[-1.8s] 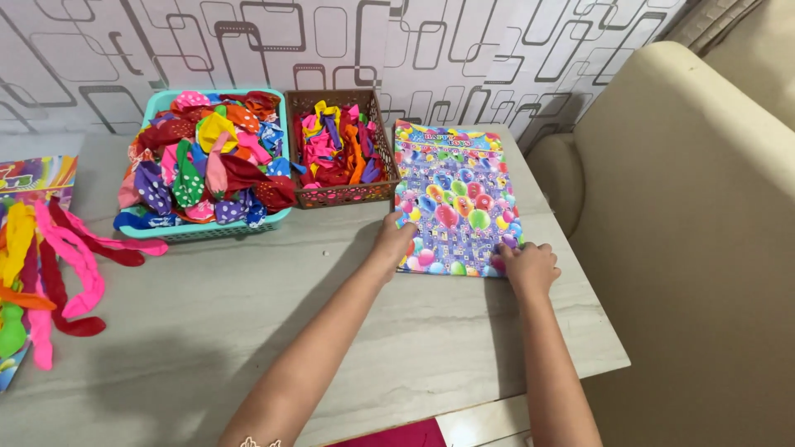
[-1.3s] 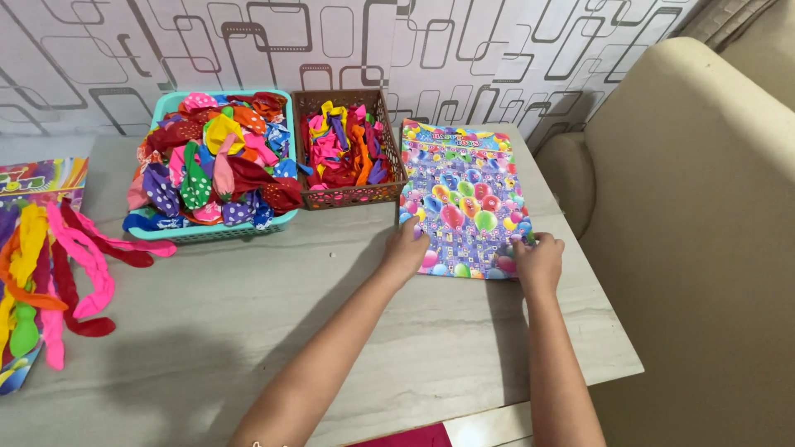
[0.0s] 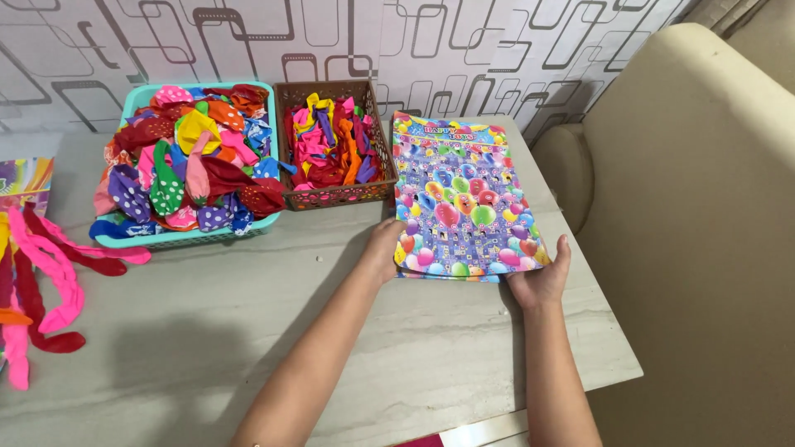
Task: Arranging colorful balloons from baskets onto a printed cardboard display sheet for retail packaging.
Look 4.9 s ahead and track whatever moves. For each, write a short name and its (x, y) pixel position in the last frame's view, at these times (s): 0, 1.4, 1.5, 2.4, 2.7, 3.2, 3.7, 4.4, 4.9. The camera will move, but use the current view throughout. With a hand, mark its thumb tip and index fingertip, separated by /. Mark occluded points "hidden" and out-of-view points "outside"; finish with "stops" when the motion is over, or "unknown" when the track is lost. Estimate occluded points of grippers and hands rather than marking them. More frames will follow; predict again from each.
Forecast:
balloon-print cardboard display sheet: (466, 196) (482, 193) (486, 190) (363, 259) (284, 323) (236, 355) (232, 355) (212, 358) (188, 370)
left hand: (413, 221)/(412, 215) (428, 193)/(426, 189) (430, 184)/(430, 172) (205, 282)/(205, 244) (146, 398)/(161, 364) (117, 441)/(139, 399) (119, 426)/(121, 380) (246, 387)/(213, 352) (237, 270)/(228, 245)
right hand: (564, 232)/(525, 218) (522, 248)/(523, 240) (518, 249)/(519, 241) (500, 260)/(496, 249) (435, 272)/(444, 279) (394, 289)/(404, 257) (360, 327)/(359, 305) (325, 363)/(333, 314) (296, 269)/(295, 245)

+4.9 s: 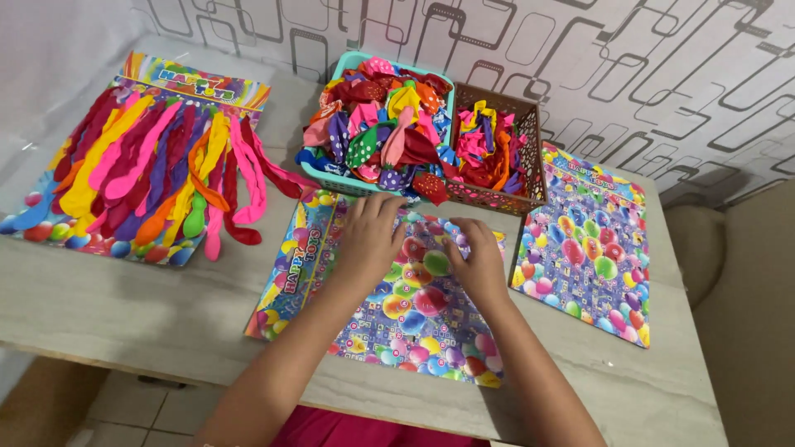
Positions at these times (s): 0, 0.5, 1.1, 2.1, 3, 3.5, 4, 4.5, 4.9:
red polka-dot balloon: (430, 187) (437, 204) (469, 276) (476, 335) (445, 348) (442, 352) (439, 359) hidden hidden
left hand: (405, 224)/(405, 201) (427, 211)/(430, 208) (455, 298)/(461, 292) (433, 379)/(454, 351) (410, 398)/(409, 362) (407, 380)/(399, 354) (409, 374)/(406, 356) (408, 376)/(405, 363) (407, 377)/(403, 353)
right hand: (444, 242)/(449, 222) (456, 208)/(449, 200) (478, 257)/(482, 246) (477, 341)/(473, 329) (449, 343)/(444, 339) (442, 354)/(439, 345) (432, 359)/(429, 353) (432, 356)/(432, 354) (431, 363)/(427, 360)

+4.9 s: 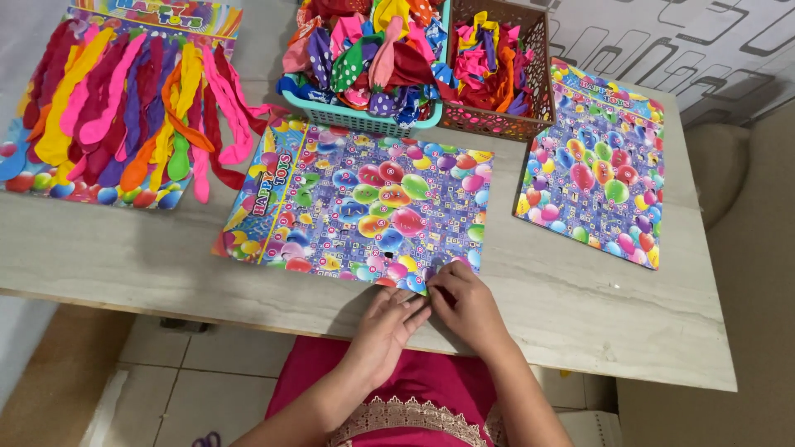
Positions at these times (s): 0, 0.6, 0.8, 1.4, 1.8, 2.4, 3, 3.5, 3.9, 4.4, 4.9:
light pink balloon: (383, 58) (383, 58) (383, 58) (383, 58) (383, 58) (383, 58) (383, 58) (388, 64) (443, 141) (459, 259) (448, 260)
left hand: (408, 304)/(404, 282) (406, 303)/(399, 291) (405, 304)/(394, 298) (392, 301)/(393, 283) (414, 288)/(423, 267) (413, 287)/(424, 268) (396, 222)/(405, 210) (388, 96)/(377, 80) (432, 177)/(435, 171) (456, 261)/(461, 245) (443, 259)/(443, 253)
right hand: (432, 290)/(428, 287) (432, 286)/(431, 283) (431, 287)/(421, 283) (444, 292)/(438, 283) (443, 297)/(435, 282) (472, 296)/(472, 288) (470, 235)/(466, 231) (408, 108)/(405, 101) (443, 130)/(439, 133) (454, 263)/(450, 266) (443, 261)/(442, 248)

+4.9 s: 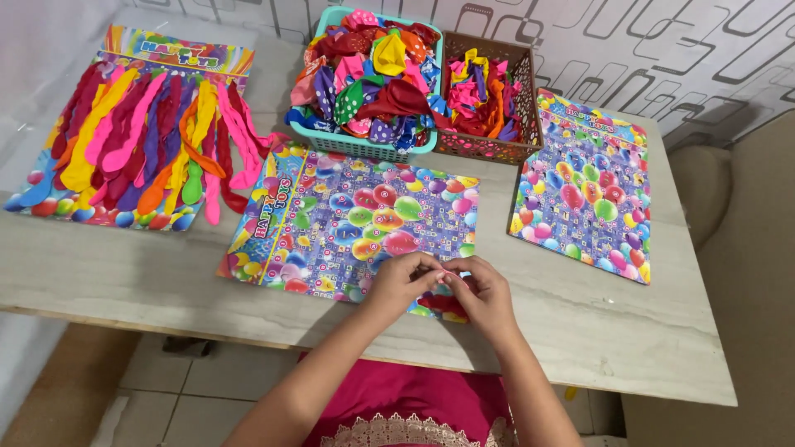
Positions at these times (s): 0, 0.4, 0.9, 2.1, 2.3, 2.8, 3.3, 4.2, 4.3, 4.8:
left hand: (442, 275)/(443, 269) (441, 274)/(435, 254) (434, 274)/(427, 251) (418, 307)/(415, 304) (417, 306)/(414, 305) (416, 304)/(414, 304) (416, 308)/(413, 306) (421, 321)/(426, 292) (421, 321)/(428, 292) (395, 209)/(402, 196)
right hand: (443, 276)/(441, 264) (444, 277)/(441, 269) (442, 280)/(438, 274) (428, 285)/(428, 286) (427, 286)/(428, 283) (434, 288)/(426, 286) (439, 295)/(427, 285) (477, 301)/(487, 293) (473, 305)/(476, 286) (466, 230)/(464, 228)

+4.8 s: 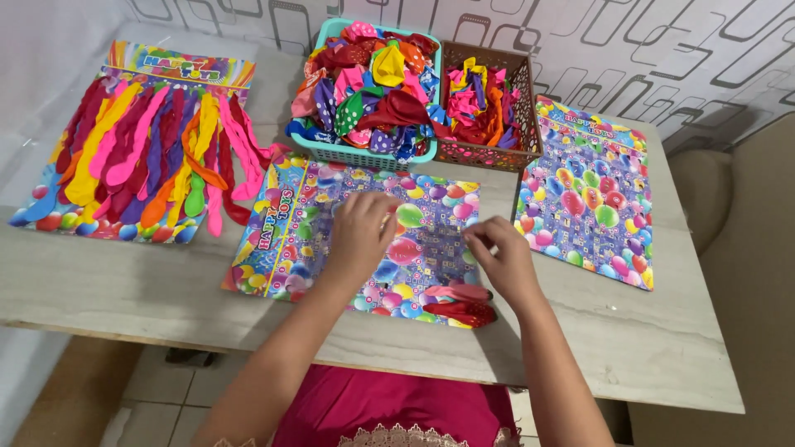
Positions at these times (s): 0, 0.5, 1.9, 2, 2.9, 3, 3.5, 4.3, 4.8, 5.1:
purple polka-dot balloon: (383, 143) (398, 154) (455, 256) (455, 257) (456, 264) (456, 265) (447, 277) (445, 277) (441, 288) (440, 287)
left hand: (394, 217)/(401, 204) (399, 164)/(396, 160) (445, 262)/(447, 247) (444, 260)/(440, 240) (446, 260)/(439, 234) (447, 275)/(438, 240) (400, 302)/(422, 289) (401, 308)/(417, 287) stops
right hand: (464, 237)/(463, 235) (408, 158)/(396, 164) (451, 260)/(449, 249) (450, 260)/(450, 249) (447, 262)/(445, 259) (448, 261)/(447, 260) (436, 276)/(434, 274) (431, 278)/(430, 273) (431, 283)/(425, 277) (431, 289)/(424, 277)

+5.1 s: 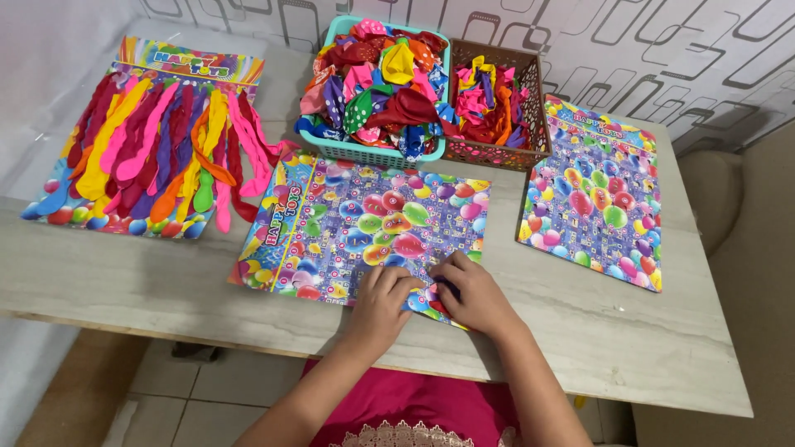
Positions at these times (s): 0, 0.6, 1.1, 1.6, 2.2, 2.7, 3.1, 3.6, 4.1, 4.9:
purple polka-dot balloon: (447, 287) (467, 273) stops
blue balloon with white print: (412, 144) (412, 144) (412, 144) (412, 144) (412, 144) (415, 139) (415, 139) (466, 252) (482, 266) (479, 269)
left hand: (406, 308)/(422, 285) (428, 309)/(423, 293) (436, 296)/(440, 274) (436, 297)/(439, 274) (411, 185)/(416, 167) (372, 129)/(369, 103) (396, 143)/(395, 124) (476, 238)/(482, 226) (476, 259)/(475, 247) (467, 244)/(467, 246)
right hand: (438, 289)/(430, 276) (486, 270)/(490, 253) (482, 299)/(491, 267) (478, 313)/(478, 288) (472, 194)/(469, 184) (437, 141)/(430, 133) (420, 147)/(422, 145) (477, 241)/(482, 237) (476, 256)/(477, 248) (468, 263)/(469, 254)

